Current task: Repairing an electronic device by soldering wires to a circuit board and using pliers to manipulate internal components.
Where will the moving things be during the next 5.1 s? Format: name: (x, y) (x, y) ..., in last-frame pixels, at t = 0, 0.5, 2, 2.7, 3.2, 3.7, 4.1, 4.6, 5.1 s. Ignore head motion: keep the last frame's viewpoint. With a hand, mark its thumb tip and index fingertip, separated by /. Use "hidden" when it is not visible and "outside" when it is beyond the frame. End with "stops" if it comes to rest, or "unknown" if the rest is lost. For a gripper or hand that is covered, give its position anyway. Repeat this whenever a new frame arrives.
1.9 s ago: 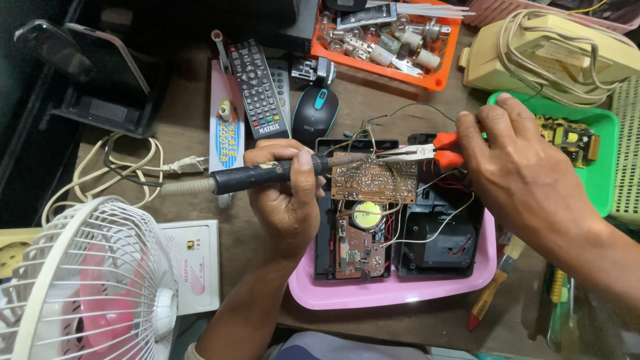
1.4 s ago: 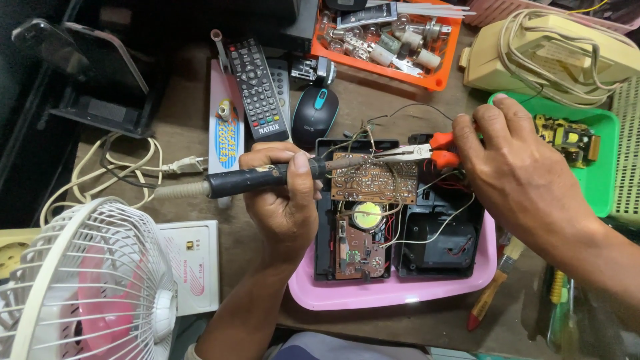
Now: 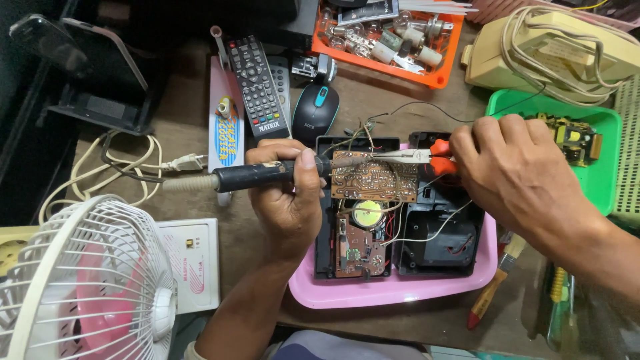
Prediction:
black-handled soldering iron: (269, 173) (272, 175) (273, 171) (281, 171) (285, 172) (282, 174) (281, 182) (283, 182) (278, 186)
orange-handled needle-nose pliers: (433, 156) (434, 162) (439, 158) (466, 173) (481, 168) (482, 133) (480, 118) (431, 117) (342, 148)
short beige wire: (367, 135) (370, 135) (377, 133) hidden hidden (396, 128) (386, 135) hidden hidden
left hand: (303, 155)/(296, 158) (304, 156)/(296, 159) (313, 153)/(300, 153) (317, 153)/(307, 156) (321, 156)/(312, 158) (329, 159)/(317, 142) (334, 162)/(328, 144) (333, 164)/(318, 116) (330, 164)/(326, 139)
right hand: (463, 144)/(475, 143) (462, 156)/(473, 156) (484, 148)/(484, 160) (506, 187)/(477, 139) (501, 192)/(474, 145) (496, 155)/(510, 145) (535, 140)/(512, 84) (464, 127)/(449, 69) (372, 154)/(347, 117)

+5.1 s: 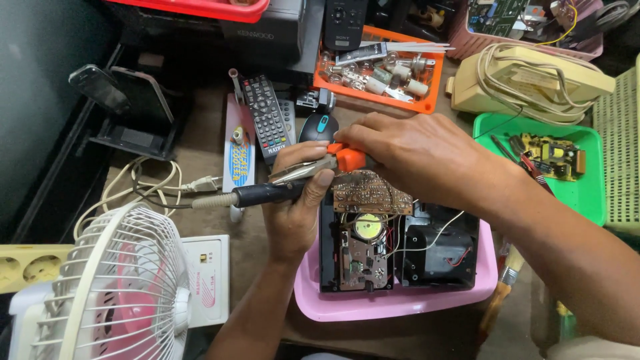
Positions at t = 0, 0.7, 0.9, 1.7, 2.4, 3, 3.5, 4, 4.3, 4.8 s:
short beige wire: hidden hidden hidden (489, 90) outside (487, 112) outside (582, 114) (541, 117) hidden
right hand: (364, 166)/(342, 135) (347, 137)/(344, 131) (345, 136)/(342, 131) (487, 83)/(496, 89) outside (503, 130)/(509, 130) outside outside (553, 130)/(552, 129) (520, 280)/(504, 224)

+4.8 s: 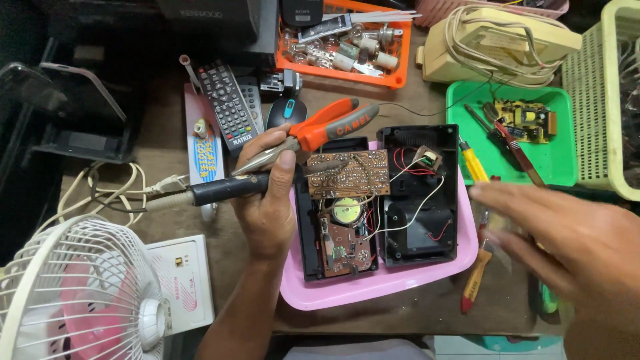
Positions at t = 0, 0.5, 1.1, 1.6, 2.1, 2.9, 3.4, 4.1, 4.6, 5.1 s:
black-handled soldering iron: (246, 185) (246, 187) (240, 185) (234, 187) (234, 191) (239, 183) (226, 175) (232, 166) (240, 156) (224, 159)
orange-handled needle-nose pliers: (300, 139) (301, 139) (294, 137) (291, 136) (290, 140) (294, 118) (481, 52) (442, 116) (457, 110) (443, 132)
left hand: (285, 156)/(281, 137) (287, 156)/(282, 138) (282, 154)/(276, 136) (276, 154)/(270, 136) (274, 159)/(269, 138) (280, 160)/(263, 128) (254, 158)/(254, 138) (254, 154)/(266, 147) (284, 148)/(277, 132) (267, 144)/(262, 135)
right hand: (499, 250)/(480, 197) (550, 102)/(555, 66) (556, 67)/(565, 74) unknown

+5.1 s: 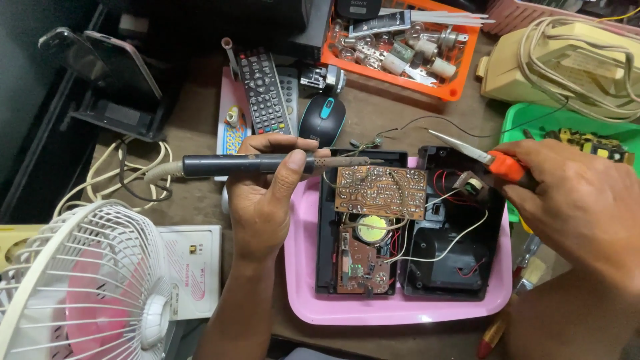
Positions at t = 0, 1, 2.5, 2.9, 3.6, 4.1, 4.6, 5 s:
black-handled soldering iron: (250, 164) (268, 169) (271, 172) stops
orange-handled needle-nose pliers: (496, 162) (501, 147) (474, 163) (474, 162) (481, 162) (476, 159) (464, 160) (463, 160)
left hand: (299, 154)/(294, 142) (319, 163)/(311, 152) stops
right hand: (503, 180)/(503, 154) (483, 169)/(511, 145) (485, 187)/(488, 144) (489, 183)/(490, 142) (492, 183)/(497, 141) (491, 182)/(490, 137) (480, 183)/(478, 147) (480, 182)/(476, 145)

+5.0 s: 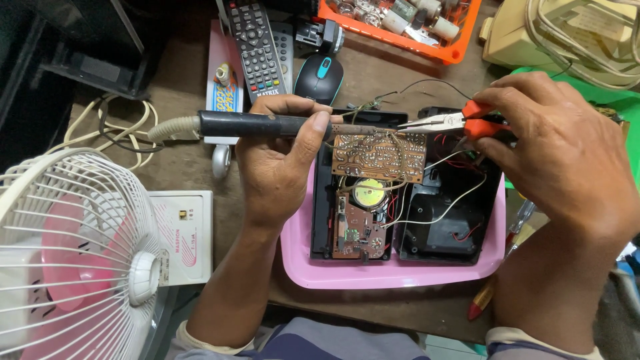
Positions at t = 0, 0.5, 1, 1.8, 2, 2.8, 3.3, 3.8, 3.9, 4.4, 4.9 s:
black-handled soldering iron: (264, 125) (266, 125) (275, 125) (271, 124) (268, 123) (270, 128) (276, 134) stops
left hand: (322, 118)/(310, 107) (324, 116)/(312, 106) (331, 118)/(318, 108) (326, 115)/(316, 105) (324, 114)/(311, 105) (328, 122)/(316, 111) (336, 127)/(321, 115) stops

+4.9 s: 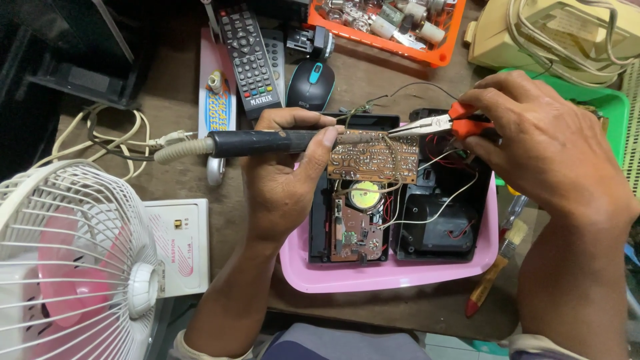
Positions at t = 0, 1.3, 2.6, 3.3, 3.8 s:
black-handled soldering iron: (274, 141) (281, 143) (287, 151) stops
orange-handled needle-nose pliers: (452, 122) (450, 123) (443, 160) (439, 160) (441, 153)
left hand: (332, 132)/(320, 121) (336, 140)/(324, 129) (343, 147)/(331, 135) stops
right hand: (468, 143)/(467, 104) (455, 141)/(462, 112) (451, 160)/(462, 148) (448, 169)/(463, 149) (480, 142)/(457, 140)

